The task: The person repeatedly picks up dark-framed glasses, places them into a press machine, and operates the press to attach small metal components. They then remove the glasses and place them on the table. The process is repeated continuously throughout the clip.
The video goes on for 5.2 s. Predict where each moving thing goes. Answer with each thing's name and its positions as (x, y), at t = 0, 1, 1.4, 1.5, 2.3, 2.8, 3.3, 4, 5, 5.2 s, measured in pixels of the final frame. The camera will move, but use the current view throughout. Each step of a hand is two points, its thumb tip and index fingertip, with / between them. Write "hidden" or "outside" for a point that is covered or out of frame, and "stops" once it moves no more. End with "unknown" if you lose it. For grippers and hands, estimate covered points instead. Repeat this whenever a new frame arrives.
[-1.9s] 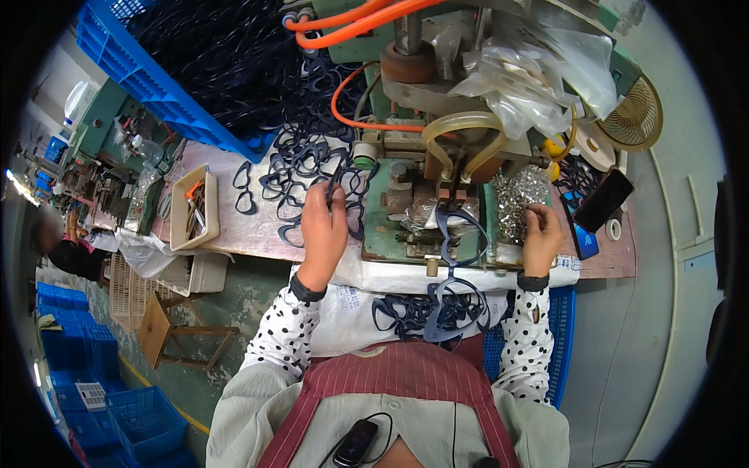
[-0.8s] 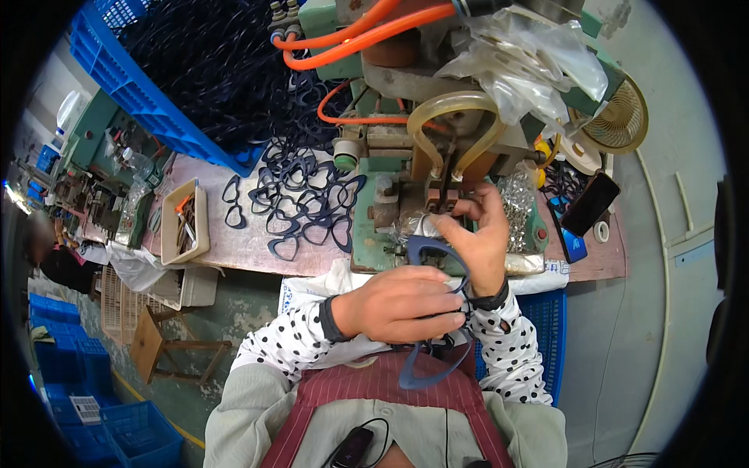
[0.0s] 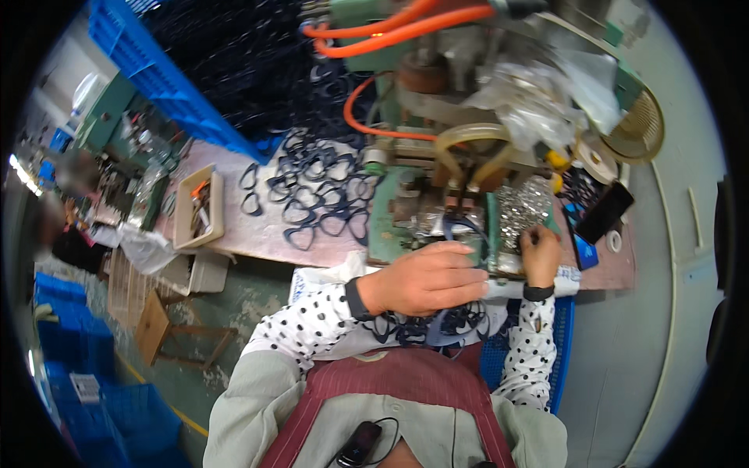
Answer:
dark blue heart-shaped glasses frame: hidden (320, 180) (334, 209) (338, 203) (360, 161) (436, 273) (462, 282) (461, 282) (457, 282) (452, 267)
dark blue heart-shaped glasses frame: hidden hidden hidden hidden hidden hidden hidden hidden (381, 237) (406, 258)
left hand: (459, 297)/(482, 288) (318, 175)/(318, 166) (337, 198)/(330, 197) (338, 197)/(333, 203) (380, 159)/(384, 149) (445, 276)/(452, 256) (463, 297)/(479, 281) (358, 192)/(359, 187) (379, 217)/(382, 204) (413, 250)/(420, 235)
right hand: (526, 233)/(529, 232) (530, 227)/(532, 223) (525, 217)/(528, 210) (516, 216)/(518, 209) (463, 216)/(490, 187) (464, 213)/(493, 181) (536, 240)/(545, 230) (533, 227)/(536, 225) (473, 223)/(481, 202) (460, 215)/(482, 187)

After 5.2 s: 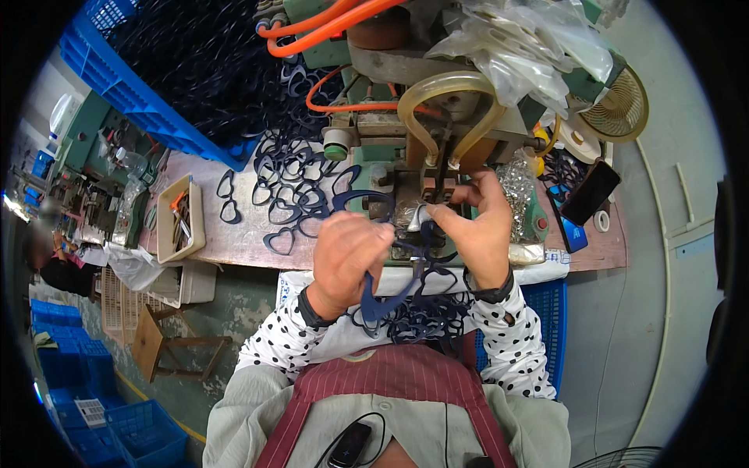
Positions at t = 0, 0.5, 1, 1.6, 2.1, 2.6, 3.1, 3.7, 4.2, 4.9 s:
dark blue heart-shaped glasses frame: (382, 255) (445, 277) (449, 272) (442, 274) (442, 274) hidden hidden hidden hidden hidden
dark blue heart-shaped glasses frame: hidden hidden hidden (297, 176) (385, 249) (439, 289) (444, 275) (444, 267) (451, 266) (451, 266)
dark blue heart-shaped glasses frame: hidden hidden hidden hidden hidden hidden hidden hidden (303, 160) (411, 260)
left hand: (387, 248)/(391, 232) (447, 295)/(461, 275) (446, 297)/(456, 284) (316, 191)/(312, 183) (399, 245)/(406, 227) (450, 311)/(460, 288) (438, 289)/(467, 284) (442, 303)/(456, 279) (332, 179)/(331, 178) (421, 268)/(429, 266)
right hand: (435, 207)/(457, 176) (518, 208)/(526, 195) (511, 213)/(514, 211) (519, 211)/(520, 206) (480, 208)/(479, 195) (437, 208)/(463, 179) (517, 207)/(527, 195) (531, 203)/(535, 195) (536, 208)/(548, 194) (472, 212)/(475, 197)

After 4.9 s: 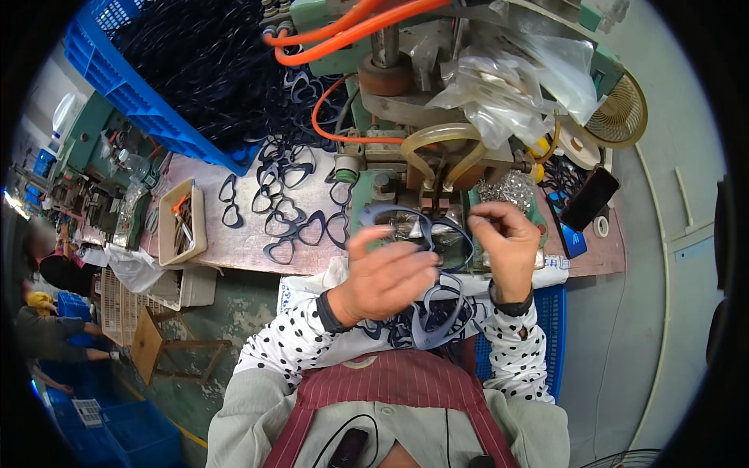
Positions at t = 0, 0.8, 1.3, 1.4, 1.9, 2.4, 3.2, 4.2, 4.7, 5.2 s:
dark blue heart-shaped glasses frame: (410, 267) (444, 282) (443, 279) (446, 279) (440, 279) (440, 279) hidden hidden hidden hidden
dark blue heart-shaped glasses frame: hidden hidden hidden hidden (274, 207) (283, 202) (435, 288) (432, 279) stops
dark blue heart-shaped glasses frame: hidden hidden hidden hidden hidden hidden hidden hidden (325, 169) (301, 206)
left hand: (420, 274)/(428, 273) (436, 297)/(465, 289) (438, 295)/(467, 289) (432, 296)/(457, 283) (272, 212)/(269, 204) (280, 198)/(282, 191) (427, 295)/(445, 284) (356, 223)/(356, 215) (324, 173)/(321, 169) (302, 189)/(304, 180)
right hand: (472, 220)/(475, 205) (513, 212)/(525, 194) (512, 218)/(515, 220) (516, 217)/(519, 219) (524, 220)/(523, 215) (488, 213)/(486, 200) (450, 210)/(471, 176) (520, 216)/(521, 215) (526, 207)/(527, 201) (454, 221)/(466, 196)

